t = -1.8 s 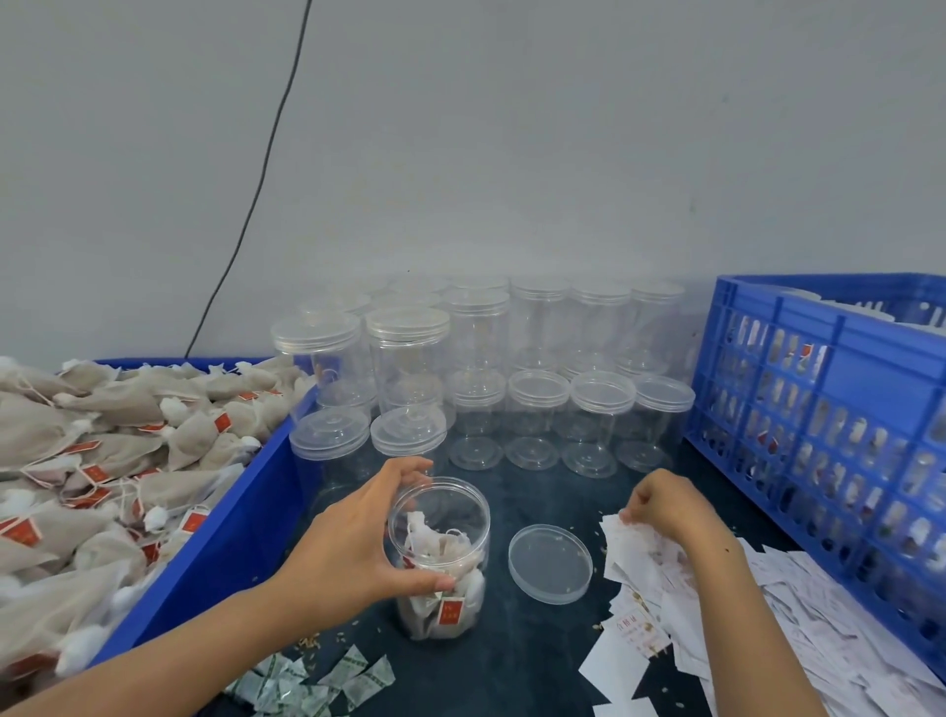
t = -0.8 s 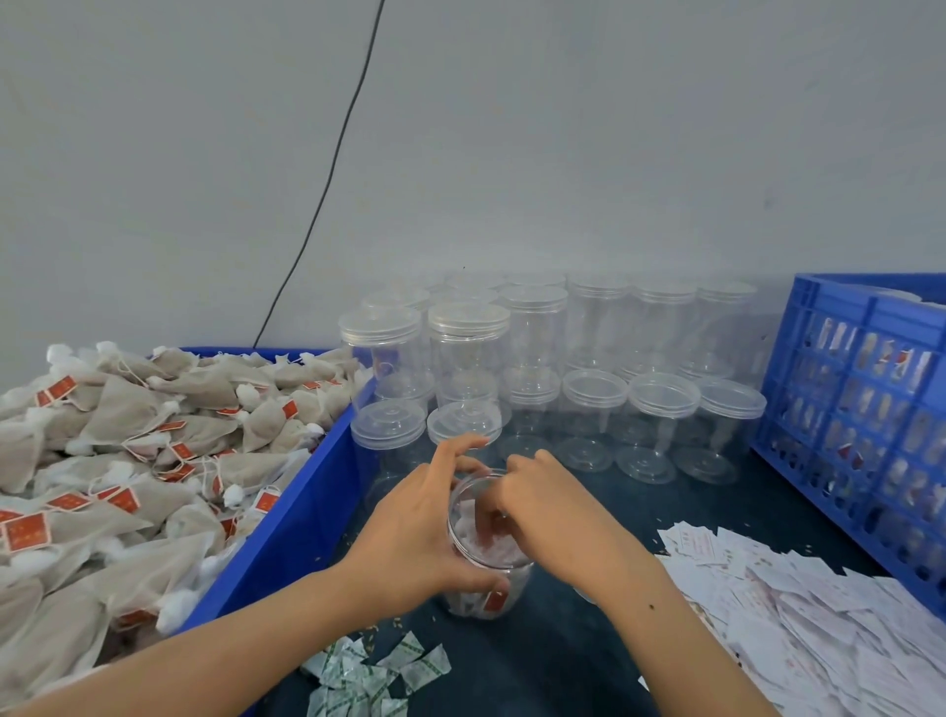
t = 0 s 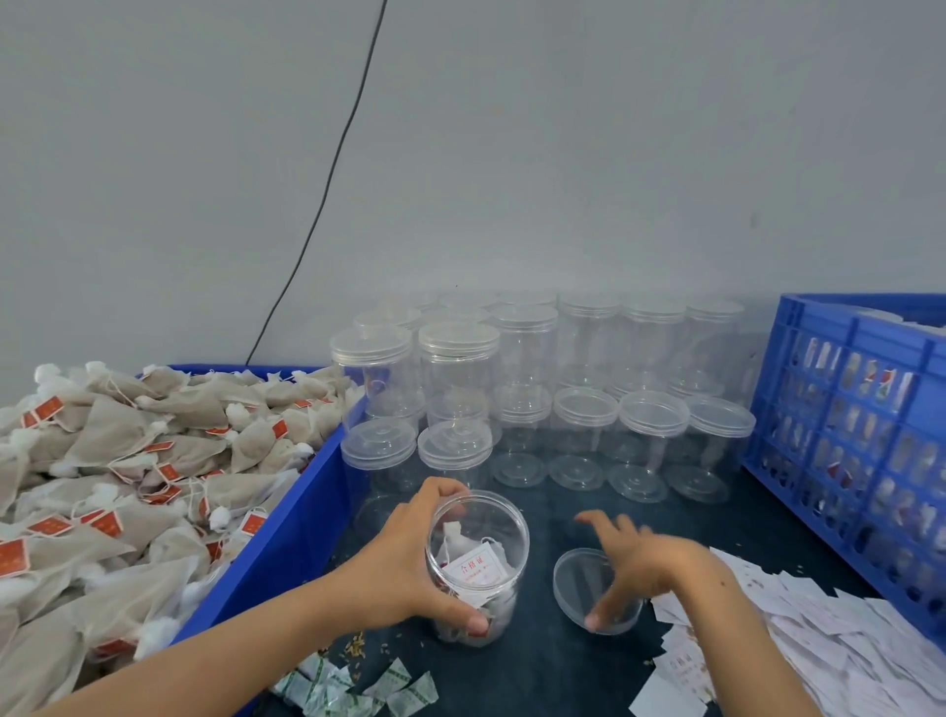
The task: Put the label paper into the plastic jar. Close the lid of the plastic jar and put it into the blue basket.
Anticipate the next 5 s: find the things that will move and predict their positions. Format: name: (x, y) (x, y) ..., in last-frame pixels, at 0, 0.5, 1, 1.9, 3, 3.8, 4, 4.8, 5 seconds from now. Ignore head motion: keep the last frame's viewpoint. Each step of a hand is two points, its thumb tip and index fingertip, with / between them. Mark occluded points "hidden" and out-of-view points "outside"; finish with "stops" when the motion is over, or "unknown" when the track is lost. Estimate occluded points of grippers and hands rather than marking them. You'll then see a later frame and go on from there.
clear plastic jar: (476, 569) (464, 538) (460, 537) (476, 497) (480, 495) (478, 485) (484, 489) (849, 358) outside
clear round jar lid: (596, 590) (571, 521) (494, 478) (506, 450) (501, 441) (499, 438) (504, 433) (925, 236) outside
white label paper: (477, 569) (469, 533) (470, 528) (507, 502) (501, 498) hidden hidden hidden hidden
left hand: (492, 630)/(477, 493) (496, 582)/(474, 459) (506, 577)/(475, 447) (493, 582)/(465, 441) (488, 578)/(467, 465) (492, 567)/(466, 466) (501, 574)/(475, 461) (899, 392)/(813, 348) outside
right hand: (586, 625)/(576, 513) (573, 560)/(536, 448) (467, 518)/(477, 411) (511, 432)/(486, 369) (489, 449)/(506, 378) (454, 456)/(502, 394) (455, 444)/(512, 385) (845, 311)/(844, 273) outside

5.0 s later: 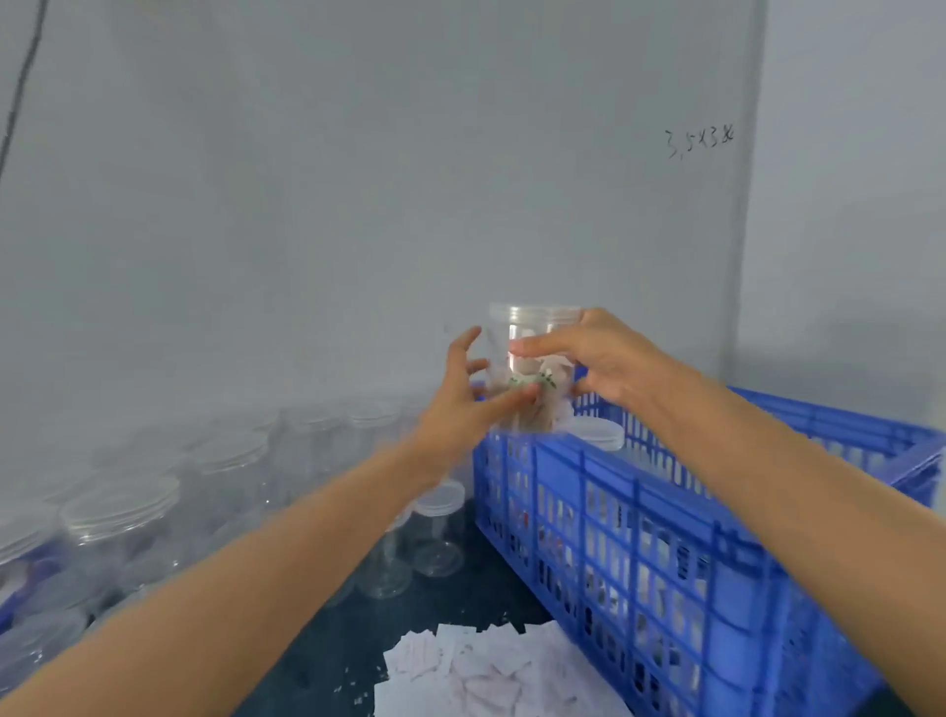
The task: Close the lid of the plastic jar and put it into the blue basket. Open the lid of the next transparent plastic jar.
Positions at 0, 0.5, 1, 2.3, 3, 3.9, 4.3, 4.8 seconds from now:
clear plastic jar: (532, 371) (593, 366) (576, 395) (552, 400) (552, 400) (552, 400) hidden hidden
clear round jar lid: (534, 313) (594, 329) (576, 364) (555, 386) stops
clear plastic jar: (383, 554) (383, 554) (383, 554) (383, 554) (383, 554) (355, 544) (253, 661) outside
clear round jar lid: (387, 505) (387, 505) (387, 505) (387, 505) (387, 505) (376, 480) (276, 564) (145, 694)
left hand: (532, 383)/(486, 326) (556, 308)/(571, 316) (549, 334)/(546, 354) (402, 352)/(439, 393) (361, 492)/(358, 492) (403, 524)/(345, 438) (290, 685)/(254, 592) outside/(170, 683)
right hand: (505, 357)/(513, 337) (566, 346)/(594, 329) (551, 378)/(586, 355) (550, 374)/(545, 369) (426, 498)/(415, 491) (334, 502)/(382, 448) (208, 583)/(269, 539) outside/(66, 647)

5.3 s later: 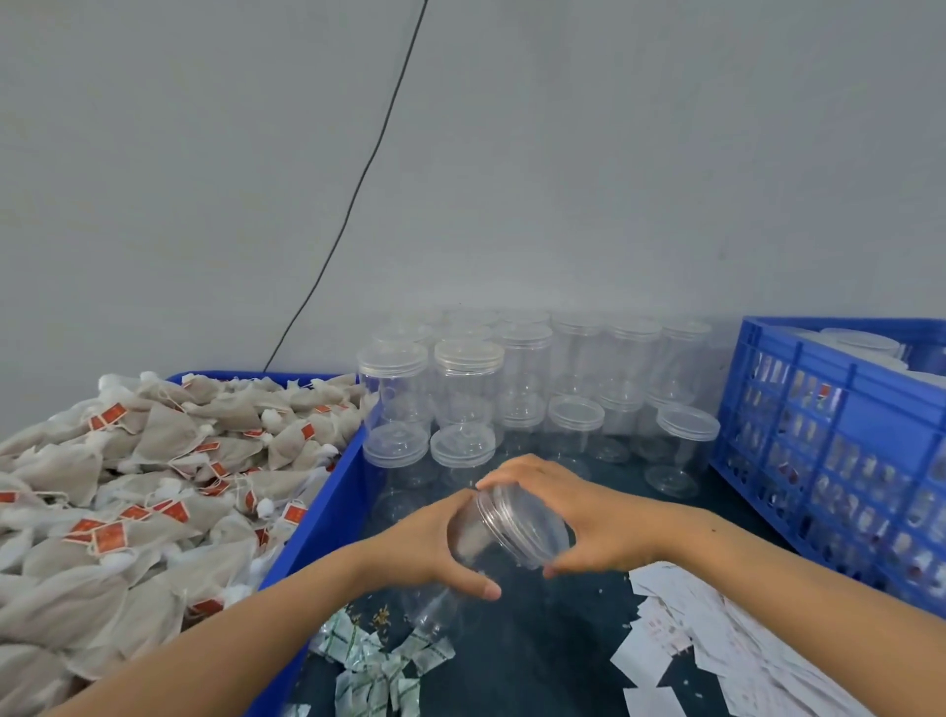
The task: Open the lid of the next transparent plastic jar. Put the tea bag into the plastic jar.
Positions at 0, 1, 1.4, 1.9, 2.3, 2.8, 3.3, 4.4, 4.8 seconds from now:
clear plastic jar: (470, 565) (494, 563) (491, 555) stops
clear round jar lid: (525, 523) (582, 570) (576, 563) stops
bunch of tea bags with red tags: hidden hidden hidden (177, 486) (174, 463) (323, 472) (345, 472) (323, 477) (331, 468)
left hand: (504, 593)/(505, 499) (509, 594)/(483, 501) (394, 497)/(405, 470) (211, 501)/(195, 484) (207, 462)/(190, 467) (285, 462)/(289, 437) (259, 472)/(245, 475) (291, 448)/(281, 456) (200, 431)/(211, 409)
right hand: (529, 575)/(479, 484) (569, 607)/(583, 544) (506, 463)/(495, 446) (358, 497)/(339, 491) (353, 501)/(337, 489) (293, 480)/(301, 468) (331, 453)/(314, 450) (296, 472)/(301, 451) (297, 467)/(307, 442)

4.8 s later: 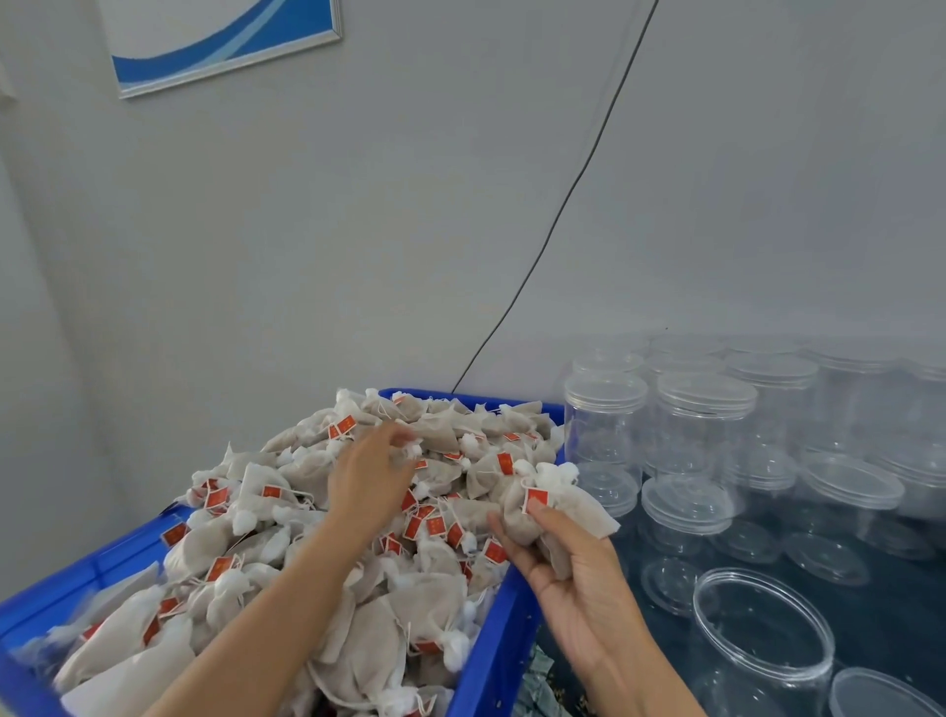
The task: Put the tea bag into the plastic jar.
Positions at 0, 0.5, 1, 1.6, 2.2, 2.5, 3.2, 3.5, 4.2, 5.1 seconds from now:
bunch of tea bags with red tags: (551, 514) (547, 520) (542, 517) (566, 514) (766, 508) (928, 531) (823, 566) (818, 563) (866, 561) (854, 556)
beige tea bag: hidden hidden (440, 560) (450, 580) (636, 537) (798, 604) outside stops
left hand: (414, 450)/(424, 430) (432, 454)/(411, 450) (483, 472)/(492, 488) (471, 600)/(483, 574) (650, 499)/(611, 524) (788, 565)/(758, 565) (802, 562)/(777, 500) (762, 537)/(747, 505) (815, 558)/(795, 509) (837, 582)/(804, 500)
right hand: (519, 508)/(522, 479) (518, 517)/(509, 496) (542, 490)/(524, 475) (563, 490)/(562, 474) (766, 477)/(746, 459) (929, 501)/(892, 473) (821, 542)/(778, 521) (835, 540)/(793, 518) (853, 528)/(817, 501) (841, 519)/(787, 498)

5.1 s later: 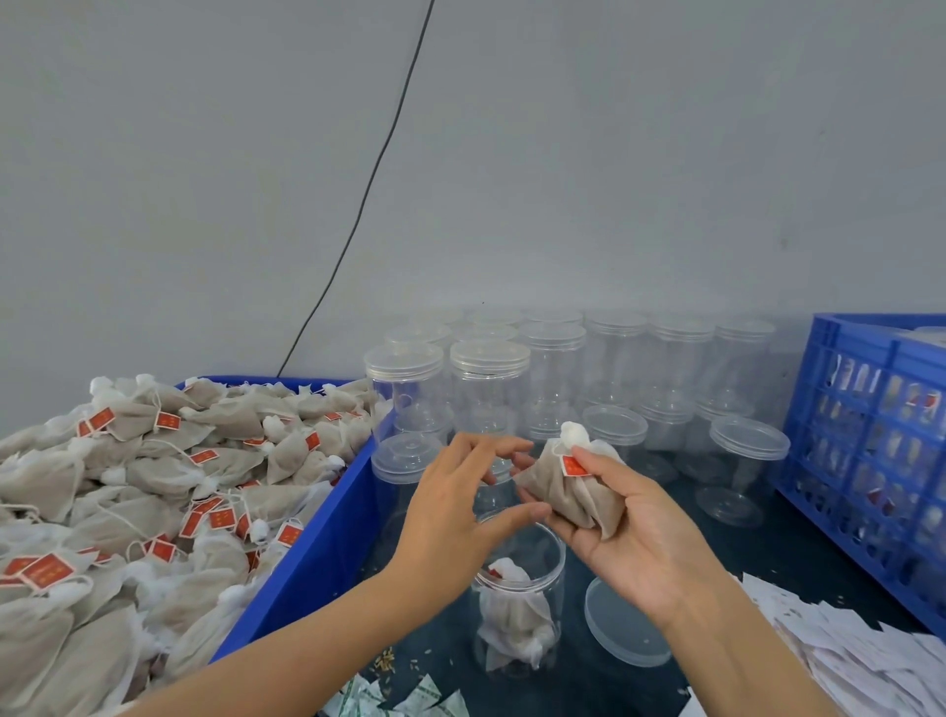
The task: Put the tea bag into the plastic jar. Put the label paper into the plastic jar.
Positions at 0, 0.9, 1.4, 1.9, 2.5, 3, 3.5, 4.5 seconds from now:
bunch of tea bags with red tags: (576, 482) (605, 473) (531, 513) (513, 588) (516, 600) stops
small green and white desiccant packet: hidden hidden (414, 702) (414, 702) (416, 706) (438, 506) hidden hidden
white label paper: hidden hidden hidden hidden hidden (709, 600) (708, 594) (626, 505)
left hand: (551, 504)/(538, 441) (537, 516)/(538, 552) (454, 452)/(468, 495) (370, 598)/(397, 607) (423, 693)/(410, 668) (435, 493)/(429, 503) (500, 520)/(512, 515) (543, 620)/(515, 519)
right hand: (562, 452)/(537, 441) (582, 447)/(580, 444) (511, 489)/(532, 491) (512, 534)/(478, 553) (554, 516)/(505, 534) (648, 550)/(614, 552) (699, 622)/(698, 594) (602, 492)/(601, 491)

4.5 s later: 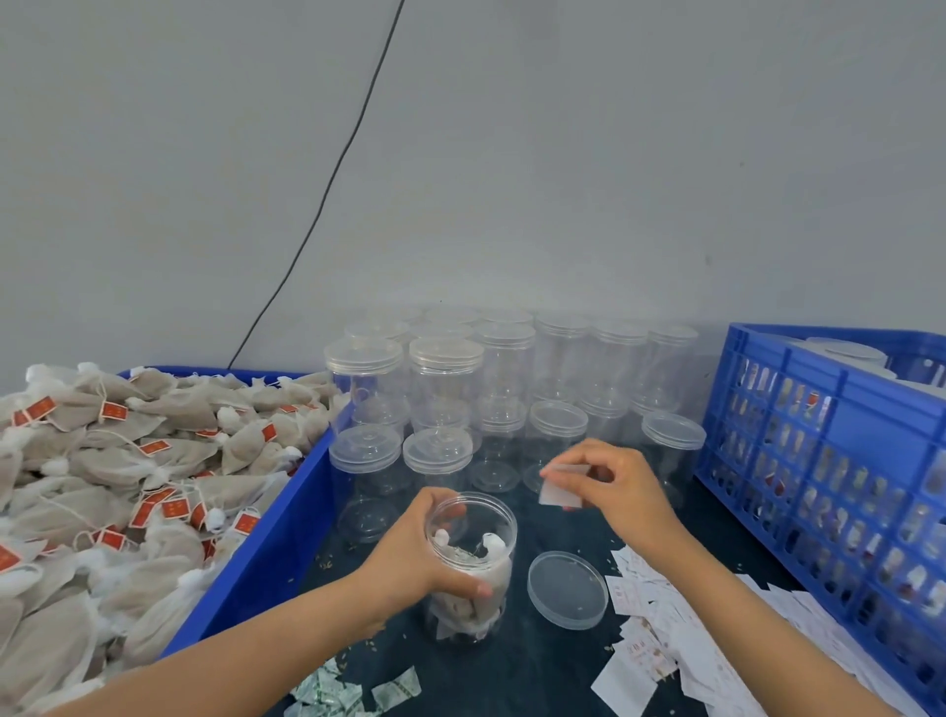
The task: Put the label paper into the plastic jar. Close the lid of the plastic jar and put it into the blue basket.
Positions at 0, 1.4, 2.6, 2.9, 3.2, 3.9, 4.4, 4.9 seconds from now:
clear plastic jar: (469, 568) (475, 561) (469, 475) (453, 493) (448, 505) (442, 485) (441, 485) (450, 490)
clear round jar lid: (566, 590) (557, 579) (528, 433) (493, 442) (485, 462) (478, 442) (472, 439) (491, 457)
bunch of tea bags with red tags: (470, 574) (473, 565) (469, 471) (455, 489) (448, 505) (443, 484) (443, 484) (450, 491)
white label paper: (563, 485) (480, 547) hidden hidden hidden hidden hidden hidden
left hand: (489, 591)/(466, 502) (485, 610)/(473, 491) (401, 433)/(434, 446) (424, 455)/(465, 501) unknown
right hand: (544, 476)/(542, 474) (544, 622)/(546, 515) (494, 434)/(508, 383) (477, 436)/(478, 390) (460, 465)/(440, 409) (458, 438)/(449, 410) (472, 434)/(449, 399) (487, 434)/(464, 401)

